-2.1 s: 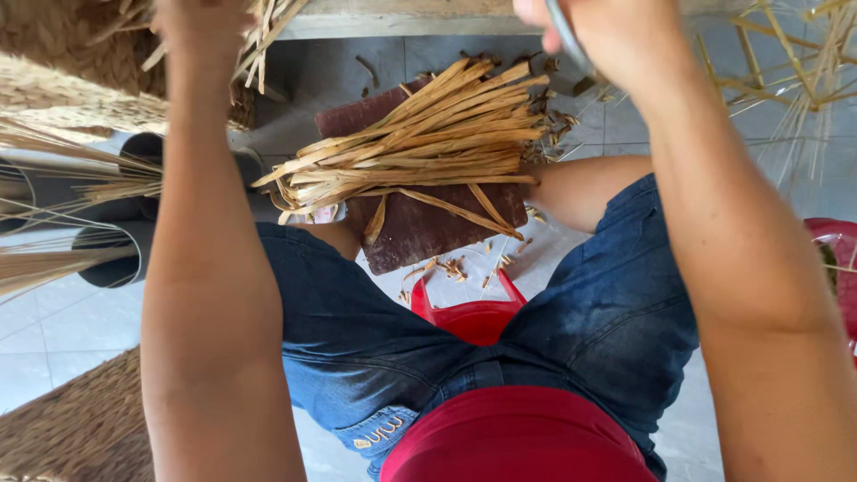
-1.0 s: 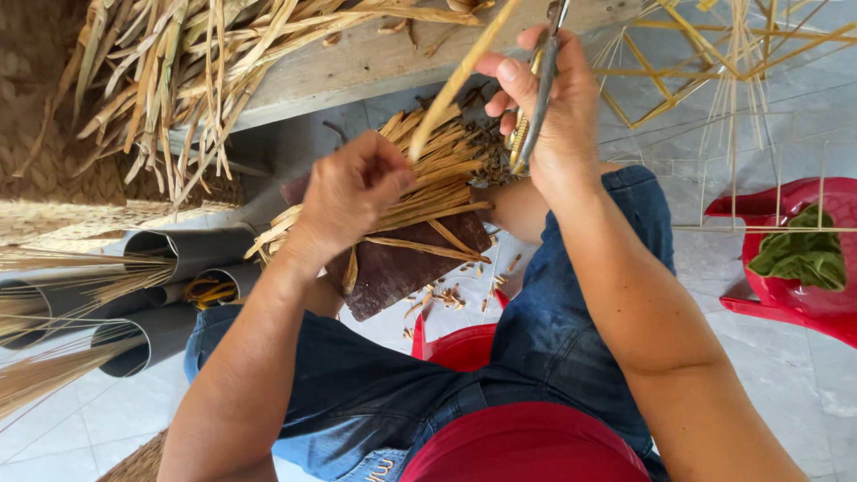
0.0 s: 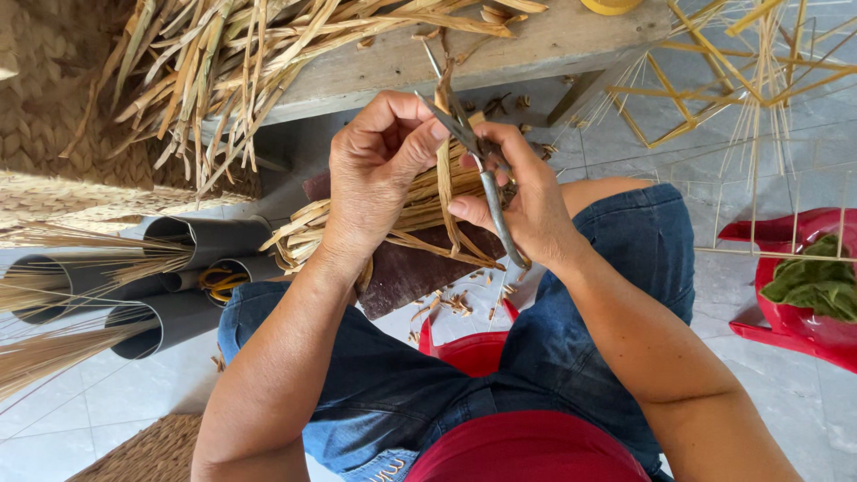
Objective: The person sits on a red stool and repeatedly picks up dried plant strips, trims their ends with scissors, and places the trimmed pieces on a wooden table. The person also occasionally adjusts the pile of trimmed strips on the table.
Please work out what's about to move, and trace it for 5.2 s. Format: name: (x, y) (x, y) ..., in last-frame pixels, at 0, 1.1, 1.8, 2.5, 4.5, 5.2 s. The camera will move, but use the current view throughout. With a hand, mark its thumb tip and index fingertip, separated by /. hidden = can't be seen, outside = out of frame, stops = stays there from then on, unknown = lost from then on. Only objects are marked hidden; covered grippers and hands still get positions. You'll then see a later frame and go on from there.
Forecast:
metal scissors: (477, 151) (666, 145) (487, 259) (546, 217) hidden (583, 159)
dried plant strip: (445, 194) (555, 157) (357, 174) (445, 138) hidden hidden
left hand: (440, 127)/(438, 122) (524, 194)/(539, 210) (277, 41)/(315, 31) (452, 162)/(477, 131) (9, 78)/(82, 56) (391, 162)/(388, 160)
right hand: (450, 209)/(472, 134) (581, 159)/(607, 129) (476, 284)/(476, 270) (534, 252)/(532, 199) unknown

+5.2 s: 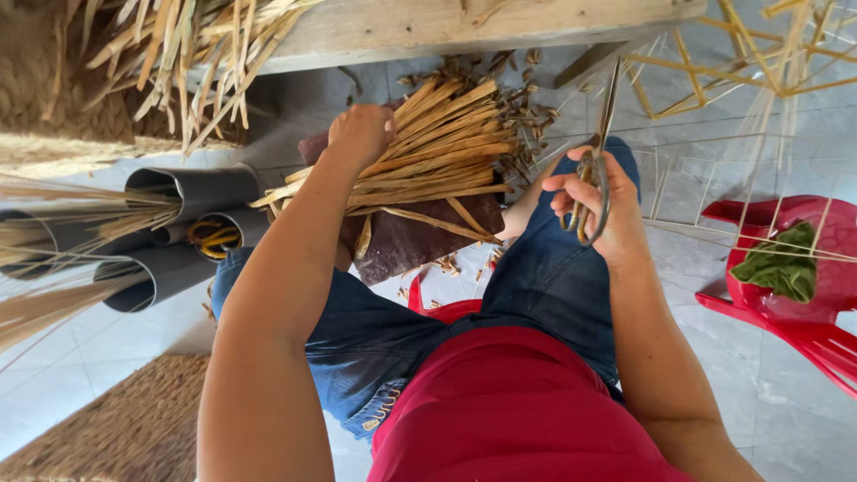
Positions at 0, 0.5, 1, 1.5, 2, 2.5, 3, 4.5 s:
metal scissors: (597, 154) (573, 151) (681, 84) (618, 107) (596, 119) (584, 120) (508, 166) (729, 212)
dried plant strip: (388, 123) (429, 101) (523, 168) (481, 190) (479, 188) (479, 180) (454, 190) (558, 218)
left hand: (394, 131)/(392, 128) (423, 117)/(419, 110) (495, 198)/(492, 180) (494, 175)/(499, 158) (489, 169)/(499, 138) (493, 173)/(476, 141) (455, 140)/(460, 116) (471, 136)/(516, 168)
right hand: (570, 178)/(572, 151) (551, 173)/(554, 144) (584, 125)/(638, 73) (524, 157)/(583, 92) (507, 163)/(564, 102) (500, 154)/(558, 98) (467, 227)/(505, 140) (629, 226)/(656, 176)

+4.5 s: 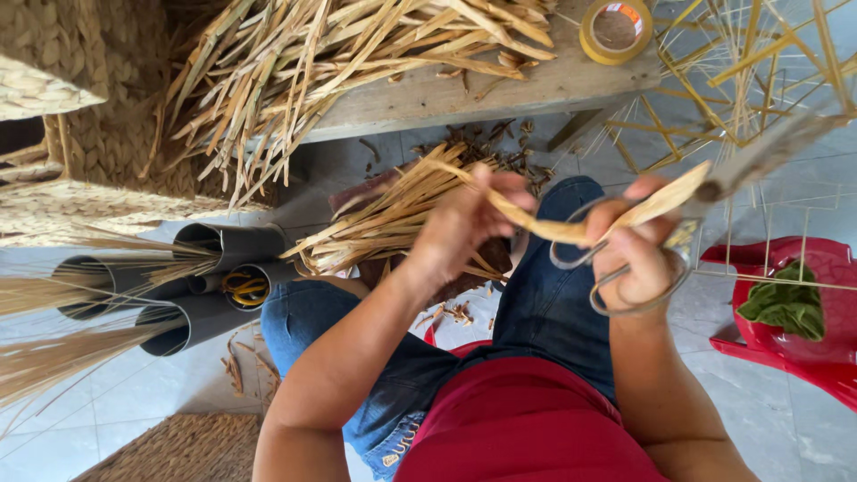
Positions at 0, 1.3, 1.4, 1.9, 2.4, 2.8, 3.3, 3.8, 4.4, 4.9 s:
metal scissors: (690, 214) (567, 203) (567, 205) (425, 271) (419, 254) (562, 143) (567, 143) (554, 18) (591, 193) (598, 198)
dried plant strip: (556, 232) (484, 187) (482, 187) (393, 176) (349, 182) (237, 187) (256, 203) hidden hidden hidden
left hand: (480, 171)/(518, 196) (474, 195)/(479, 192) (475, 193)/(482, 193) (400, 180)/(418, 181) (315, 180)/(324, 178) (238, 203)/(243, 204) (214, 167)/(217, 167) (166, 106)/(172, 107) (404, 172)/(403, 170) (431, 167)/(428, 163)
right hand: (613, 234)/(629, 193) (541, 232)/(548, 195) (545, 230)/(550, 202) (406, 302)/(408, 255) (395, 259)/(391, 231) (561, 127)/(549, 122) (537, 152)/(539, 145) (525, 6)/(521, 3) (571, 204)/(567, 183) (578, 209)/(576, 184)

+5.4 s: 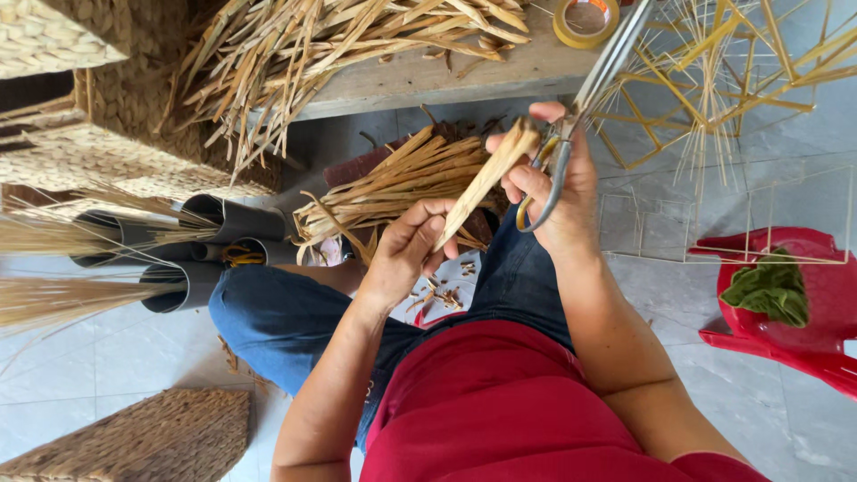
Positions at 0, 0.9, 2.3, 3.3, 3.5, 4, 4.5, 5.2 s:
metal scissors: (568, 123) (486, 189) (688, 177) (540, 162) (553, 146) (580, 164) (592, 173) (587, 164)
dried plant strip: (455, 218) (455, 214) (543, 189) (413, 150) (432, 178) (402, 127) hidden hidden
left hand: (441, 217)/(460, 206) (451, 167)/(452, 152) (464, 181)/(501, 183) (396, 186)/(404, 175) (416, 199)/(418, 179) (415, 164)/(406, 167) outside (390, 151)/(385, 155)
right hand: (517, 173)/(534, 117) (468, 246)/(486, 167) (631, 179)/(652, 145) (519, 198)/(530, 142) (529, 185)/(541, 134) (563, 174)/(559, 166) (578, 174)/(574, 168) (574, 168)/(568, 166)

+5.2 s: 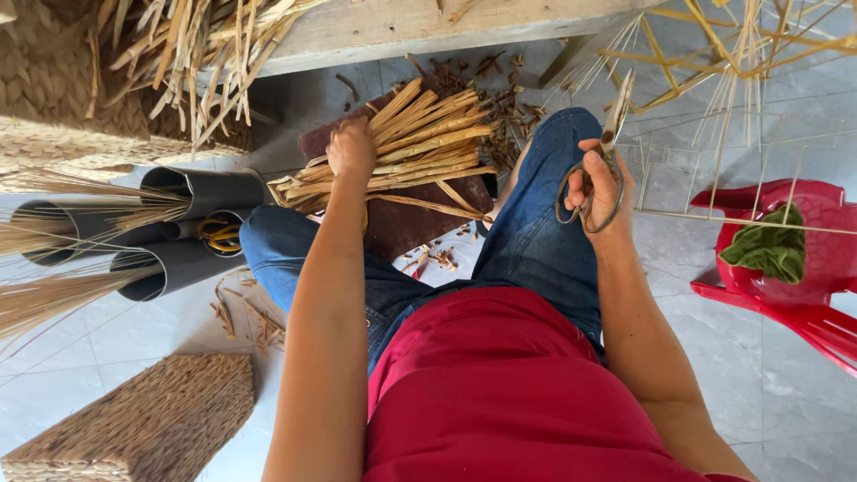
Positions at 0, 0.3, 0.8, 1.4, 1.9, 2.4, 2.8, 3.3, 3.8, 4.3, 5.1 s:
metal scissors: (605, 147) (605, 150) (592, 152) (605, 126) (540, 168) (528, 209) (550, 209) (638, 198) (609, 213) (516, 233) (506, 229)
dried plant strip: (375, 123) (373, 131) (381, 68) (477, 214) (446, 227) (496, 227) (525, 213) (516, 217) (448, 207) (368, 214) (406, 148)
left hand: (372, 118)/(367, 122) (375, 130)/(370, 121) (377, 74)/(379, 56) (471, 210)/(485, 191) (452, 202)/(457, 178) (499, 197)/(502, 185) (533, 195)/(533, 186) (538, 257)/(549, 246) (316, 129)/(339, 110) (248, 120)/(261, 74) (388, 190)/(412, 150)
right hand: (589, 152)/(582, 147) (590, 153)/(582, 146) (573, 158)/(570, 145) (514, 188)/(557, 117) (486, 230)/(522, 135) (492, 271)/(530, 184) (513, 249)/(535, 199) (573, 212)/(602, 176) (573, 238)/(575, 206) (506, 252)/(510, 219) (506, 284)/(498, 205)

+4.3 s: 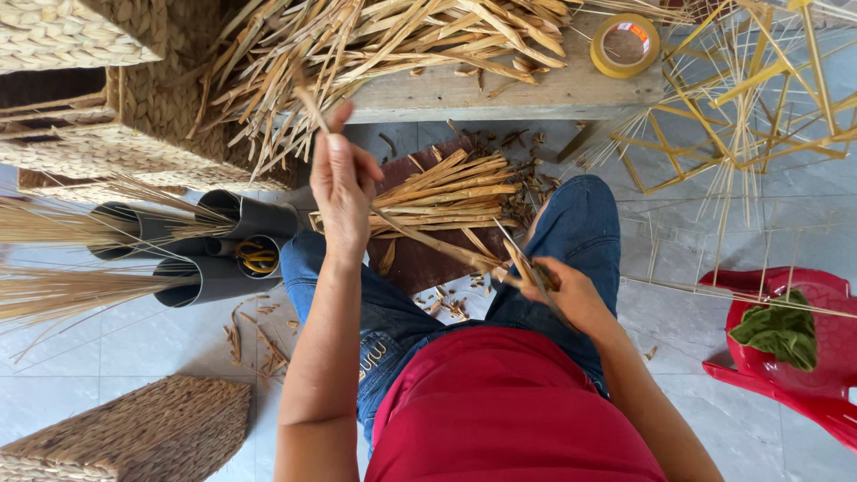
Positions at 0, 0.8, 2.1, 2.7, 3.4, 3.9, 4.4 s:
metal scissors: (533, 274) (528, 258) (500, 256) (509, 231) (583, 219) stops
dried plant strip: (408, 234) (458, 170) (510, 222) (359, 207) (364, 18) hidden hidden
left hand: (336, 140)/(350, 110) (439, 202)/(462, 173) (505, 232)/(527, 231) (283, 202)/(305, 156) (381, 23)/(406, 10) (407, 51)/(411, 54) (433, 177)/(429, 171)
right hand: (523, 290)/(528, 262) (525, 306)/(522, 238) (471, 303)/(480, 248) (504, 262)/(512, 221) (569, 228)/(583, 209) stops

